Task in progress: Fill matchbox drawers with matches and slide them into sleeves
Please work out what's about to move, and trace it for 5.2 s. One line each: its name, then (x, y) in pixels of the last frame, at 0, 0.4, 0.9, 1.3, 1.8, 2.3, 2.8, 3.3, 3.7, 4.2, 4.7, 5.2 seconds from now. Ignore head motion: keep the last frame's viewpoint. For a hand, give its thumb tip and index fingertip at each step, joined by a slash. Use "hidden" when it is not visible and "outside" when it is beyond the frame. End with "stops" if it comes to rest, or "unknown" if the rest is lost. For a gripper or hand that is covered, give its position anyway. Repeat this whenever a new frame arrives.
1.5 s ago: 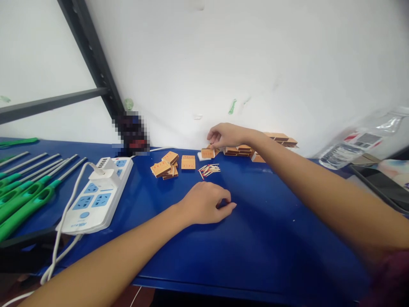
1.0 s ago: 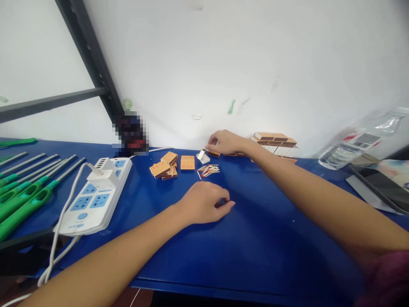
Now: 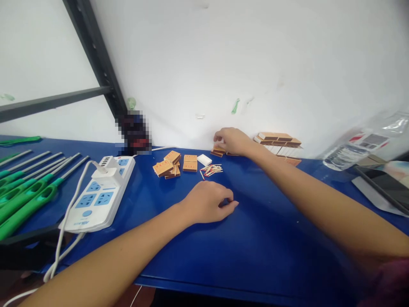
orange matchbox: (190, 162) (190, 162) (190, 162) (187, 162) (205, 145) (206, 149) (208, 150) stops
orange matchbox: (172, 158) (172, 158) (172, 158) (172, 158) (172, 158) (172, 158) (172, 158) (197, 146) (216, 137) (226, 144) (218, 142) hidden
right hand: (217, 145)/(215, 143) (216, 152)/(212, 151) (189, 159)/(177, 155) (191, 175)/(193, 166) (208, 155)/(204, 143) (210, 149)/(212, 147) (207, 150)/(203, 149) unknown

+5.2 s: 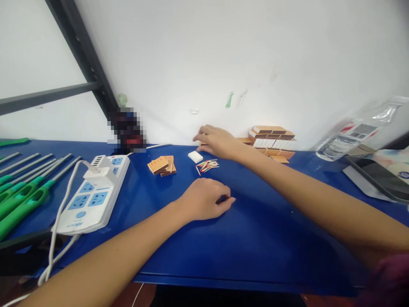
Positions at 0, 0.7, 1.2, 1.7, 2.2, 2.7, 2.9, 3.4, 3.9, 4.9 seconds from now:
orange matchbox: (157, 165) (206, 139) stops
orange matchbox: hidden (159, 165) (159, 165) (174, 148) (235, 133) (224, 135) (225, 136) stops
white matchbox drawer: (195, 157) (195, 157) (195, 157) (195, 157) (195, 157) (195, 157) (195, 157) (193, 156) (218, 186) (224, 181)
left hand: (233, 199)/(226, 203) (231, 196)/(223, 201) (231, 197)/(224, 202) (231, 198)/(225, 202) (232, 198)/(225, 202) (232, 198)/(226, 202) (232, 200)/(226, 202) (233, 200)/(226, 203) (220, 171)/(209, 166) (218, 189)/(210, 182)
right hand: (198, 148)/(194, 144) (205, 143)/(203, 136) (181, 150)/(178, 144) (181, 160)/(183, 151) (236, 139)/(237, 136) (225, 141)/(226, 134) (219, 142)/(213, 138) (189, 157)/(197, 152) (221, 188)/(218, 179) (221, 163)/(223, 165)

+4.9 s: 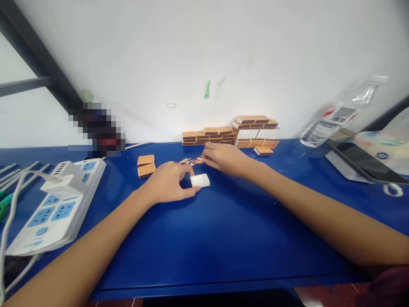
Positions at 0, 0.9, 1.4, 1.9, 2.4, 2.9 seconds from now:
white matchbox drawer: (200, 181) (208, 187) (209, 186) (216, 196) (206, 182) (205, 182)
small bunch of red-tipped matches: (199, 159) (207, 190) hidden hidden hidden hidden
small bunch of red-tipped matches: hidden hidden (199, 160) (201, 161) (207, 167) (210, 168)
left hand: (199, 189)/(192, 182) (206, 195)/(201, 185) (206, 195)/(201, 186) (213, 206)/(206, 195) (204, 190)/(195, 183) (203, 190)/(195, 182)
right hand: (203, 161)/(206, 162) (213, 189)/(211, 190) (210, 176)/(213, 180) (201, 162)/(202, 160) (211, 166)/(213, 167) (215, 166)/(216, 170)

